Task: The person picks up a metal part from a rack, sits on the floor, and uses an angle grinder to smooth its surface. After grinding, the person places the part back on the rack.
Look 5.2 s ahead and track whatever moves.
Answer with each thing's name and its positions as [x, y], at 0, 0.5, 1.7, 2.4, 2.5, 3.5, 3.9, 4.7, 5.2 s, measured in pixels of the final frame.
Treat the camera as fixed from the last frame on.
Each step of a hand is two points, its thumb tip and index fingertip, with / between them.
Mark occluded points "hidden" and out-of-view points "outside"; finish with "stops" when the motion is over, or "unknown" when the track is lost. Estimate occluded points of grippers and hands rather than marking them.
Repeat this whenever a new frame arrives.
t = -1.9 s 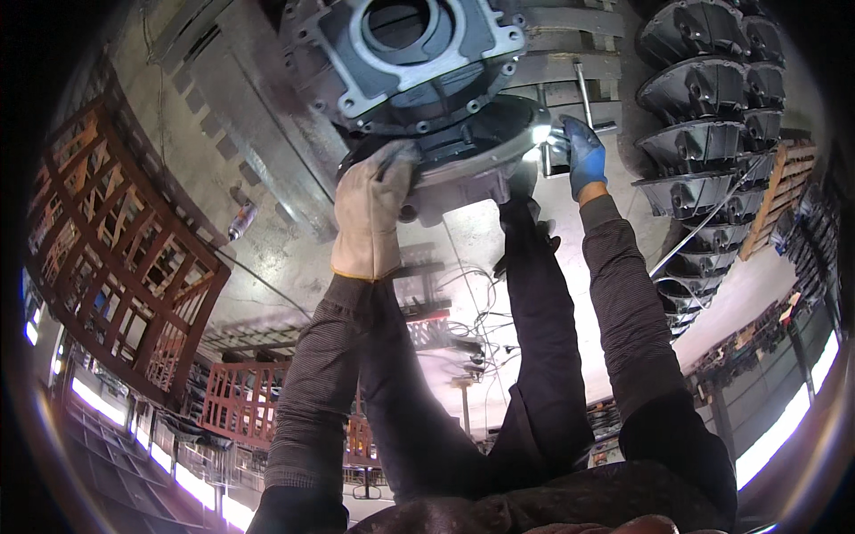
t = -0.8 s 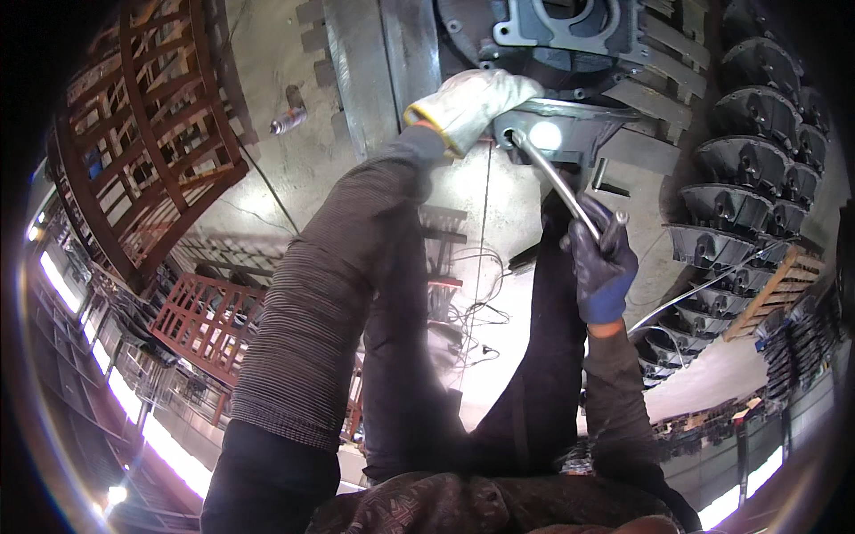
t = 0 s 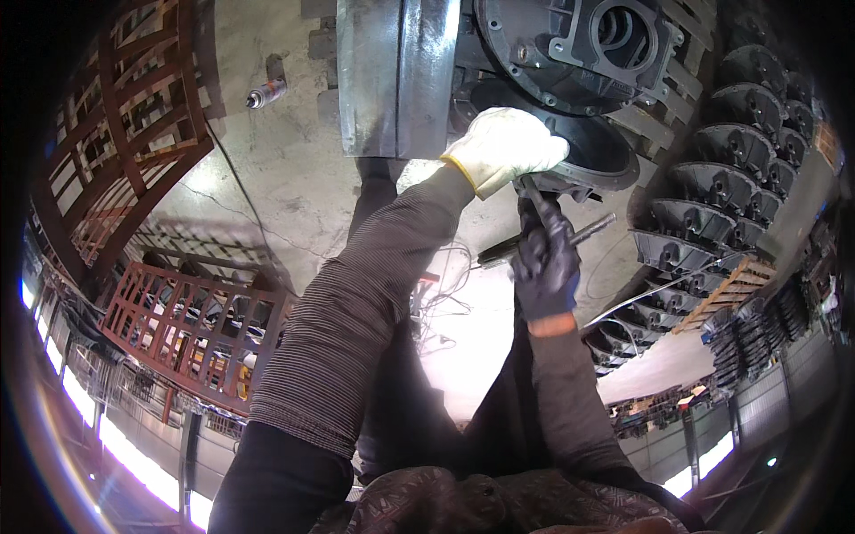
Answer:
dark gray cast metal bell housing: [568, 151] [573, 151] [545, 150] [553, 129] [554, 127] [583, 130] [585, 145] [577, 139] [575, 145]
steel T-handle tool: [542, 216] [545, 225] [483, 213] [496, 201] [497, 200] [625, 202] [605, 217] [605, 212] [604, 189]
left hand: [554, 151]/[534, 151] [554, 149]/[541, 147] [459, 143]/[484, 122] [490, 113]/[510, 82] [489, 114]/[507, 85] [567, 124]/[546, 104] [573, 167]/[536, 156] [550, 155]/[547, 144] [542, 145]/[541, 138]
right hand: [546, 226]/[533, 216] [535, 245]/[528, 232] [470, 237]/[470, 233] [480, 217]/[477, 216] [480, 219]/[478, 217] [616, 234]/[625, 209] [596, 249]/[592, 226] [604, 248]/[599, 234] [585, 188]/[580, 185]

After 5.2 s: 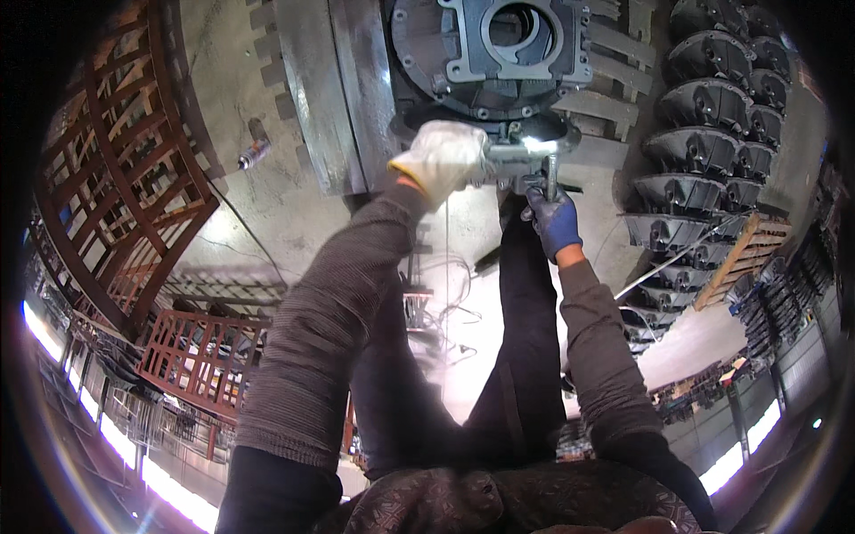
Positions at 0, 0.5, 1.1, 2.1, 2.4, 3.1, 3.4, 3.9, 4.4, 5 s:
dark gray cast metal bell housing: [505, 151] [503, 154] [502, 153] [428, 377] [290, 408] [192, 427] [180, 420] [170, 418] stops
steel T-handle tool: [549, 184] [552, 229] [606, 133] hidden hidden hidden hidden hidden hidden hidden
left hand: [473, 159]/[472, 153] [480, 169]/[478, 159] [479, 175]/[462, 158] [414, 392]/[417, 381] [305, 471]/[309, 449] [206, 461]/[215, 452] [194, 445]/[199, 435] [185, 435]/[187, 424] [178, 417]/[185, 417] [178, 422]/[177, 416]
right hand: [529, 189]/[526, 186] [549, 252]/[551, 224] [595, 142]/[588, 140] [444, 190]/[430, 186] [248, 330]/[254, 315] [172, 398]/[179, 396] [159, 403]/[167, 398] [162, 411]/[160, 402] [163, 414]/[160, 404] [166, 417]/[167, 412]

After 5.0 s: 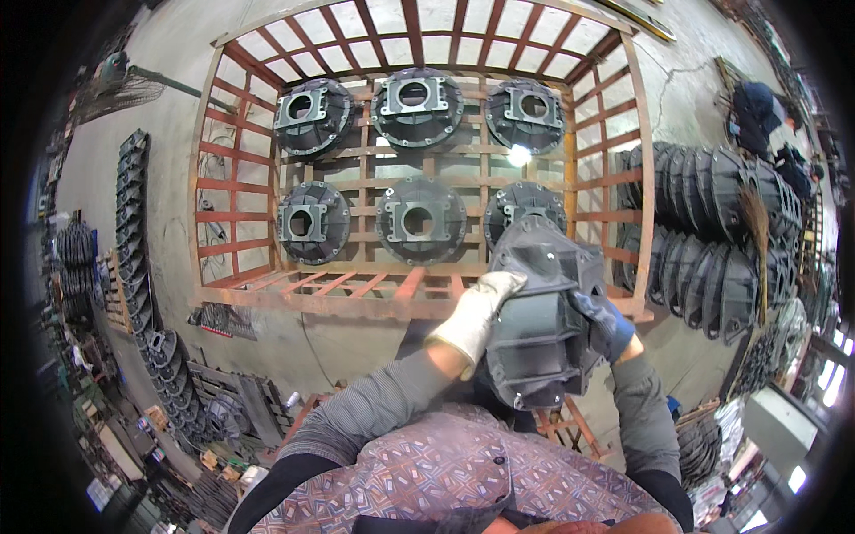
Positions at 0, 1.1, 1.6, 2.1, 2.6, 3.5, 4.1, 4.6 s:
dark gray cast metal bell housing: [541, 314] [530, 251] [530, 197] [523, 110] stops
left hand: [512, 288]/[523, 282] [450, 26]/outside [439, 4]/outside [426, 3]/outside unknown
right hand: [570, 308]/[559, 302] [526, 266]/[533, 260] [537, 214]/[540, 214] [525, 123]/[531, 121] [523, 128]/[524, 124] stops

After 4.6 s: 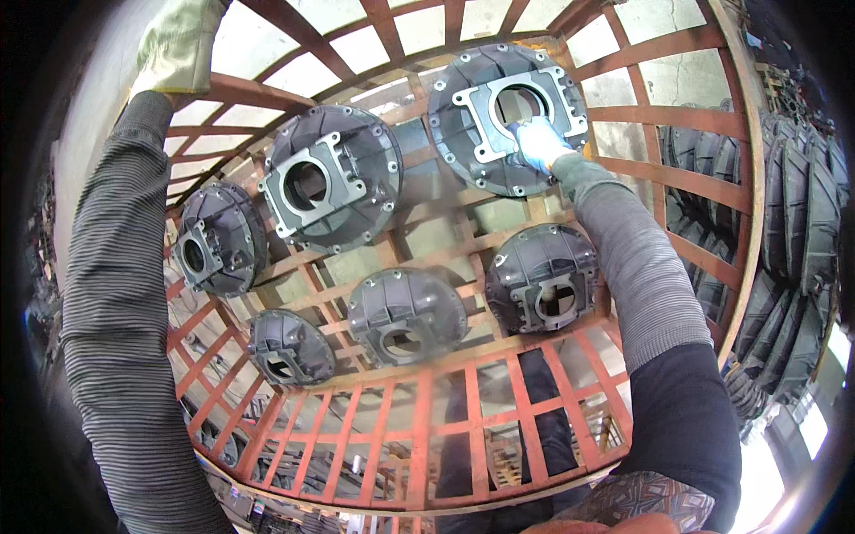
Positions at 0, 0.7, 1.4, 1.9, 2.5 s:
right hand: [513, 153]/[514, 132] [506, 152]/[509, 132] [742, 243]/[774, 230] [702, 231]/[741, 211] [608, 399]/[613, 375]

